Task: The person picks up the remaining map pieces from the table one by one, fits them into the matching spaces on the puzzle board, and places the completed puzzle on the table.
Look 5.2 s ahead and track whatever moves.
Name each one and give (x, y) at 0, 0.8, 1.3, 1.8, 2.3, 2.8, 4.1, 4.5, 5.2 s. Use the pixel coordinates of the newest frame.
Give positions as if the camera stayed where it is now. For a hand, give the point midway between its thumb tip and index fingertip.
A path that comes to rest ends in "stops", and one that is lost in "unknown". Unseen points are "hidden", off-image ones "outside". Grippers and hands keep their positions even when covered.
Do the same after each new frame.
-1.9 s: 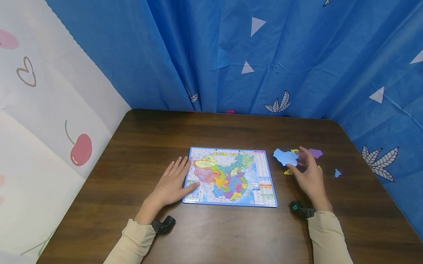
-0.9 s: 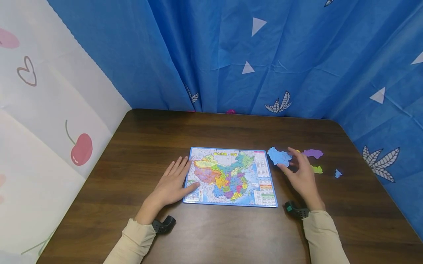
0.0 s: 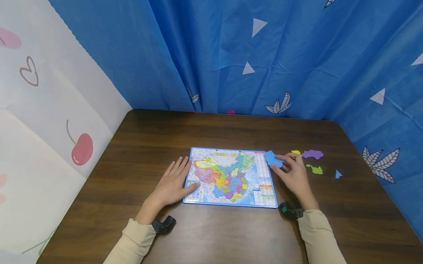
large light blue map piece: (273, 159) (267, 160) (263, 162) (261, 165) (259, 167) (258, 167) (262, 168) (261, 170) (256, 172)
right hand: (275, 163) (269, 166) (270, 165) (269, 167) (263, 164) (260, 166) (266, 169) (265, 166) (256, 167)

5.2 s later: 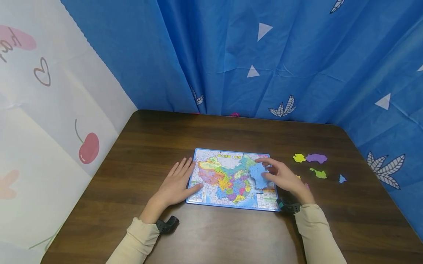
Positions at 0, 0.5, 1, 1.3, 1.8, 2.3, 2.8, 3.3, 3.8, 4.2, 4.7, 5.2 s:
large light blue map piece: (259, 175) (252, 176) (243, 171) (240, 169) (237, 168) (234, 171) (231, 167) (229, 166) (223, 161) (218, 161) (212, 161) (209, 163)
right hand: (259, 169) (256, 169) (246, 169) (241, 170) (239, 170) (237, 171) (235, 169) (229, 168) (224, 162) (219, 162) (213, 163) (211, 165)

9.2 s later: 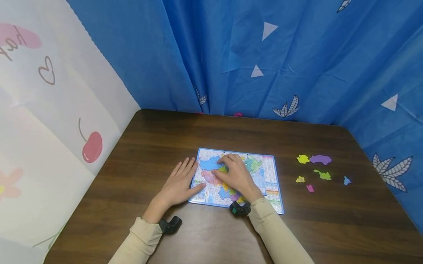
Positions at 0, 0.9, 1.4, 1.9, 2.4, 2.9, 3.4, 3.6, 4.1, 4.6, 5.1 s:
right hand: (215, 169) (226, 170) (238, 168) (250, 166) (262, 164) (272, 161) (284, 159) (288, 158) (295, 158) (299, 159) (296, 162)

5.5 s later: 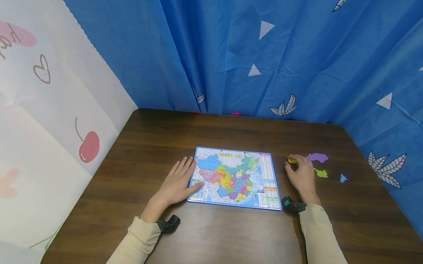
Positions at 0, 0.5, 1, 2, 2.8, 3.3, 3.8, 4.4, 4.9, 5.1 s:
bright yellow map piece: (292, 160) (290, 159) (290, 159) (289, 160) (288, 159) (284, 159) (282, 160) (279, 165) (275, 166) (273, 166)
right hand: (290, 162) (289, 161) (291, 159) (291, 160) (287, 160) (283, 160) (279, 160) (276, 163) (279, 165) (277, 166)

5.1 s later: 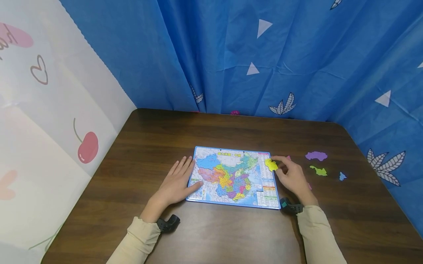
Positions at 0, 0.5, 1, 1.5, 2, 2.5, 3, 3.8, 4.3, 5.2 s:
bright yellow map piece: (272, 165) (267, 166) (266, 167) (266, 167) (266, 166) (265, 164) (261, 162) (250, 161) (242, 163) (231, 165)
right hand: (276, 165) (272, 167) (271, 166) (268, 169) (267, 170) (267, 167) (262, 166) (251, 165) (242, 167) (231, 168)

